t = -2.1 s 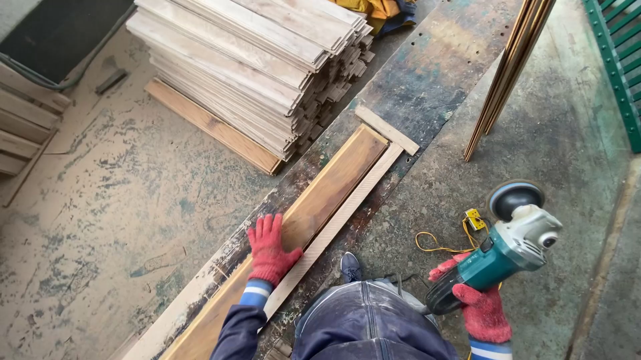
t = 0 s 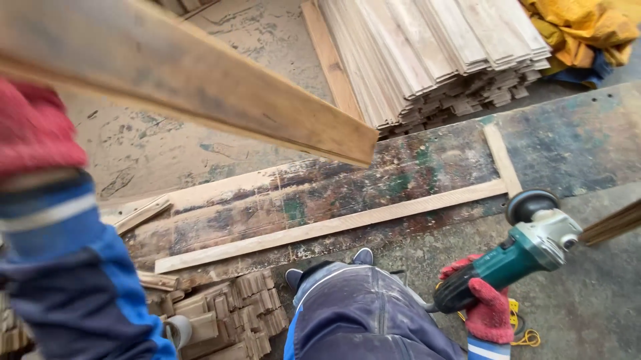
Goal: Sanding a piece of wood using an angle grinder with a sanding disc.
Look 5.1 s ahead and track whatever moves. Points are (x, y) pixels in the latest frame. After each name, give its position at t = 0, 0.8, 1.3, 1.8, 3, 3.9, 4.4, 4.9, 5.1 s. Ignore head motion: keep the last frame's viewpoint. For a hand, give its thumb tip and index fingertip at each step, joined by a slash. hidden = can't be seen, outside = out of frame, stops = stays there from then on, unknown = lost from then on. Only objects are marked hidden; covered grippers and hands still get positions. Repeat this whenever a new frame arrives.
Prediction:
teal angle grinder: (511, 258) (540, 277) (528, 257) (518, 240) (462, 317) (289, 255) (305, 247) (295, 247) (273, 251)
long brown wooden plank: (130, 60) (287, 208) (337, 194) (337, 196) (357, 196) (367, 196) stops
left hand: (11, 64)/(23, 55) (263, 211)/(266, 219) (285, 219)/(289, 226) (185, 259)/(176, 259) (235, 238)/(220, 240) (312, 259)/(312, 245) (311, 259)/(316, 250) (301, 259)/(306, 250) (281, 260)/(285, 252)
right hand: (474, 290)/(472, 259) outside/(487, 338) unknown

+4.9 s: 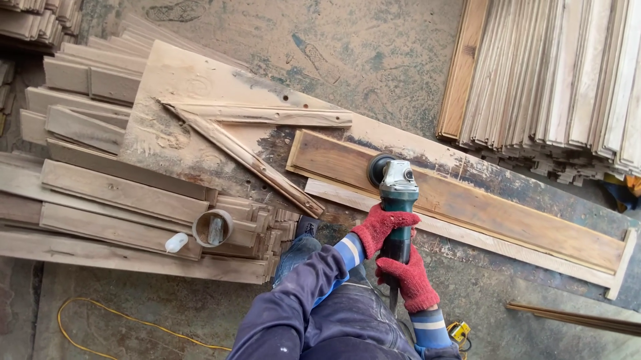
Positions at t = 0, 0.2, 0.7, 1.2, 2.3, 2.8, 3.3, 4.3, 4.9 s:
teal angle grinder: (398, 203) (377, 192) (325, 163) (357, 177) (334, 165) (380, 190) (436, 217) (455, 220) (399, 195)
left hand: (413, 221)/(409, 214) (394, 209)/(390, 202) (353, 168)/(345, 168) (379, 187)/(372, 185) (361, 170)/(355, 170) (398, 203)/(393, 198) (455, 235)/(446, 228) (471, 237)/(461, 231) (431, 204)/(413, 204)
right hand: (383, 262)/(387, 250) (367, 255)/(370, 241) (318, 227)/(334, 215) (341, 239)/(356, 230) (327, 227)/(343, 216) (367, 251)/(378, 240) (410, 273)/(424, 271) (422, 266)/(434, 269) (389, 253)/(402, 244)

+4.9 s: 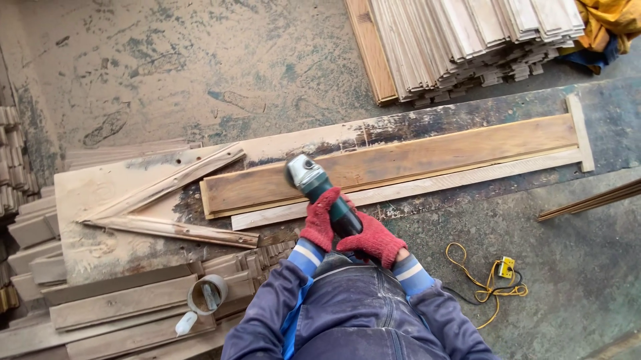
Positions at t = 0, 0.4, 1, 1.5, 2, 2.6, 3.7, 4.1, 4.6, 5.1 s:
teal angle grinder: (319, 191) (386, 174) (272, 189) (249, 196) (231, 200) (223, 198) (222, 207) (220, 185) (238, 203) (370, 200)
left hand: (347, 184)/(341, 190) (411, 181)/(399, 180) (295, 183)/(292, 186) (270, 190)/(270, 192) (252, 193)/(255, 194) (241, 192)/(245, 193) (241, 195)/(245, 197) (244, 178)/(246, 179) (263, 196)/(262, 195) (382, 214)/(380, 209)
right hand: (336, 246)/(348, 231) (381, 231)/(395, 226) (290, 248)/(303, 231) (266, 257)/(282, 239) (252, 255)/(270, 234) (251, 250)/(265, 230) (251, 258)/(262, 237) (245, 244)/(258, 227) (252, 269)/(270, 245) (360, 255)/(362, 246)

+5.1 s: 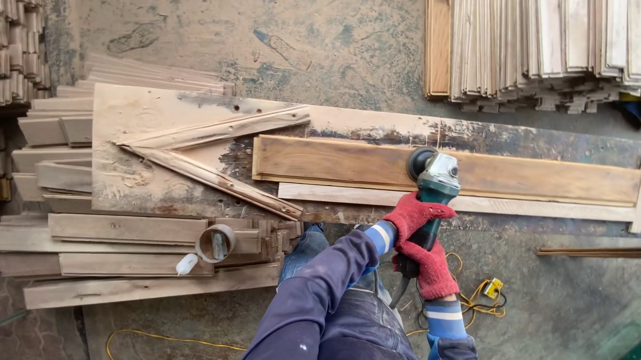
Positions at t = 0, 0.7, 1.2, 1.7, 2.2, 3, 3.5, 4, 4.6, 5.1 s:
teal angle grinder: (434, 195) (407, 181) (423, 193) (352, 180) (440, 183) (455, 193) (371, 160) (296, 147) (282, 148) (289, 150)
left hand: (447, 213)/(440, 207) (425, 193)/(411, 184) (432, 195)/(418, 185) (380, 194)/(368, 185) (455, 206)/(440, 193) (475, 215)/(460, 201) (396, 170)/(382, 164) (323, 152)/(315, 149) (311, 155)/(306, 153) (316, 154)/(311, 152)
right hand: (405, 246)/(405, 238) (389, 249)/(400, 235) (385, 256)/(396, 244) (350, 238)/(363, 223) (418, 237)/(427, 235) (436, 245)/(446, 243) (368, 217)/(381, 208) (302, 204)/(316, 191) (291, 205)/(307, 191) (294, 206)/(310, 193)

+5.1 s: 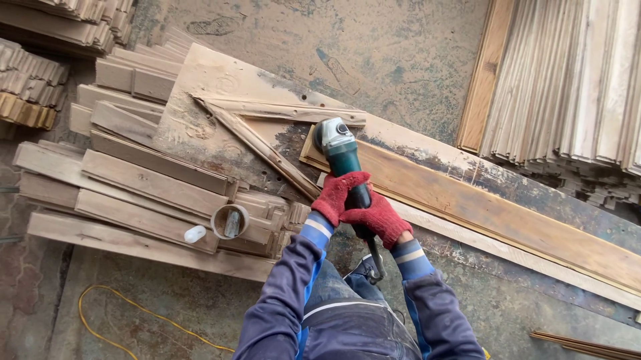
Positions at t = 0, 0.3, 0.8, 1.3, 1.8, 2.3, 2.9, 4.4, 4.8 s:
teal angle grinder: (344, 162) (355, 165) (354, 164) (383, 189) (372, 177) (369, 173) (407, 206) (338, 169) (375, 178)
left hand: (367, 173)/(358, 170) (379, 178)/(369, 174) (378, 178)/(368, 172) (408, 204)/(397, 199) (396, 193)/(383, 186) (388, 188)/(377, 182) (423, 222)/(411, 213) (360, 185)/(351, 177) (395, 197)/(384, 189)
right hand: (338, 216)/(353, 208) (345, 219)/(360, 213) (342, 219)/(358, 212) (371, 243)/(386, 239) (360, 231)/(372, 226) (354, 227)/(369, 222) (389, 258)/(401, 246) (317, 227)/(334, 219) (354, 236)/(369, 230)

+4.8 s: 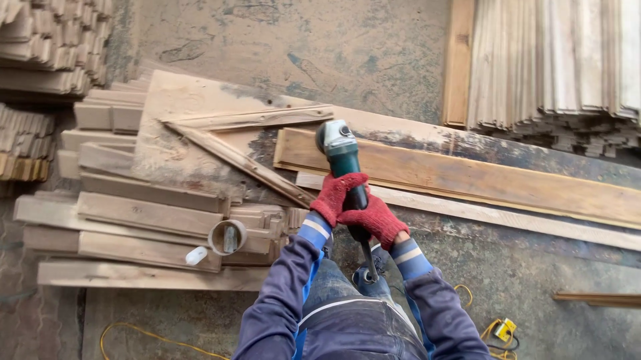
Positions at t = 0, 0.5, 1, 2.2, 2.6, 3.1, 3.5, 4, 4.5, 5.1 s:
teal angle grinder: (344, 162) (493, 206) (474, 203) (325, 167) (314, 160) (306, 159) (306, 162) (317, 168) (313, 160) (394, 182)
left hand: (368, 176)/(358, 171) (512, 231)/(493, 216) (497, 229)/(476, 214) (344, 180)/(337, 176) (336, 170)/(330, 166) (329, 167)/(323, 164) (328, 172)/(321, 167) (338, 179)/(330, 173) (333, 171)/(325, 165) (417, 201)/(404, 188)
right hand: (332, 221)/(347, 213) (462, 248)/(468, 250) (446, 248)/(453, 249) (320, 222)/(332, 217) (308, 214)/(322, 207) (305, 214)/(319, 207) (307, 215)/(321, 209) (313, 224)/(327, 219) (310, 216)/(325, 209) (375, 233)/(387, 234)

